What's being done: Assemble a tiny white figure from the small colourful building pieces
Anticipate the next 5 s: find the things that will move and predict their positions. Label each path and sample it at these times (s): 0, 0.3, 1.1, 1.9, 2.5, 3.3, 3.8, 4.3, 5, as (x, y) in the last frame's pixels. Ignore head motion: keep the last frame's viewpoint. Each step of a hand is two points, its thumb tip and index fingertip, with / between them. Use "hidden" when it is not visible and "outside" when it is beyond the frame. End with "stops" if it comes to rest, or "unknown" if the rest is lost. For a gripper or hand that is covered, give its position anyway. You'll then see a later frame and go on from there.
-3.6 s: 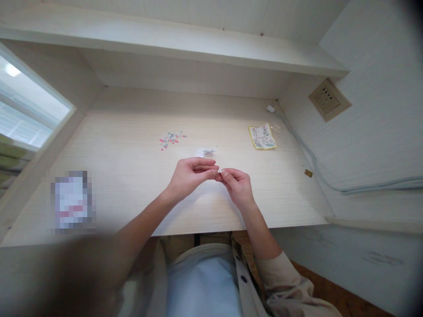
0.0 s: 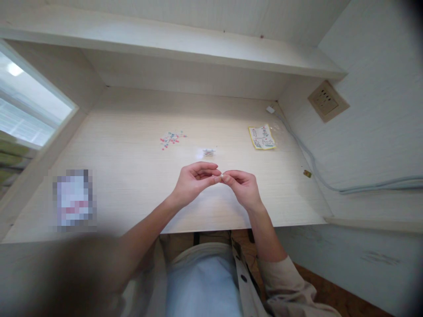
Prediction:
left hand: (220, 181)/(216, 168) (222, 183)/(218, 170) (221, 184)/(218, 169) (221, 183)/(218, 168) (223, 179)/(218, 168) (224, 175)/(220, 164) (222, 177)/(219, 164) (192, 171)/(192, 162) (168, 165)/(166, 159)
right hand: (223, 179)/(222, 177) (224, 181)/(223, 179) (224, 181)/(221, 179) (224, 181)/(222, 177) (226, 180)/(222, 177) (226, 178)/(222, 174) (221, 180)/(219, 176) (206, 162)/(203, 158) (169, 138)/(167, 140)

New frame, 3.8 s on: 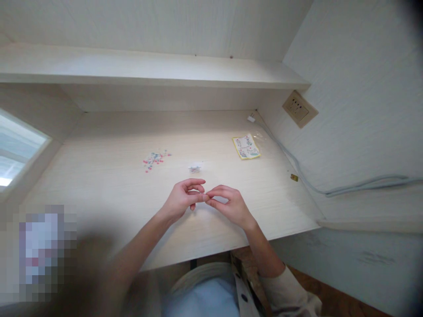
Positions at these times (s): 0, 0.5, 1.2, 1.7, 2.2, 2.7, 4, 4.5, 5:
thin white brick strip: (205, 195) hidden hidden hidden (172, 187) (189, 194) (193, 193) stops
tiny white building piece: hidden hidden hidden hidden (184, 183) (195, 193) (197, 190) stops
left hand: (208, 198)/(205, 183) (176, 196)/(176, 185) (150, 192)/(149, 184) (148, 189)/(148, 184) (170, 188)/(170, 179) (188, 193)/(187, 183) (191, 196)/(189, 186) stops
right hand: (208, 201)/(205, 197) (190, 185)/(187, 180) (153, 160)/(151, 162) (153, 158)/(153, 161) (184, 185)/(186, 182) (197, 194)/(199, 188) (198, 193)/(200, 189) stops

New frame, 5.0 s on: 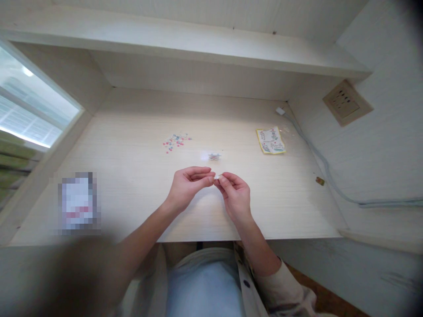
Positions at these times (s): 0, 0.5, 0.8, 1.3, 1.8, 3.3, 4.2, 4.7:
thin white brick strip: (216, 178) (217, 178) (217, 178) (214, 179) (218, 182) (220, 186) (215, 154) (214, 151)
left hand: (215, 180)/(211, 171) (215, 180)/(211, 171) (216, 180)/(211, 171) (218, 184)/(214, 171) (220, 184)/(214, 172) (217, 188)/(219, 186) (213, 156)/(212, 151) (213, 153)/(212, 146)
right hand: (221, 178)/(223, 175) (222, 178)/(224, 175) (222, 179)/(223, 176) (223, 179)/(225, 176) (221, 186)/(222, 181) (223, 190)/(221, 187) (220, 155)/(218, 153) (220, 153)/(217, 151)

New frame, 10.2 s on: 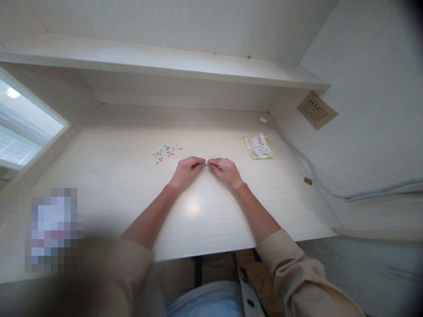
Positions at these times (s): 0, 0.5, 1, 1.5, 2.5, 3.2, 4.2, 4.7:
left hand: (204, 165)/(206, 163) (205, 166)/(208, 165) (204, 166)/(207, 164) (205, 166)/(206, 161) (206, 174)/(205, 161) stops
right hand: (209, 166)/(207, 163) (209, 167)/(207, 166) (209, 167)/(207, 164) (208, 168)/(205, 162) (208, 173)/(207, 160) (209, 174)/(205, 163) (210, 175)/(206, 165) (214, 171)/(208, 165)

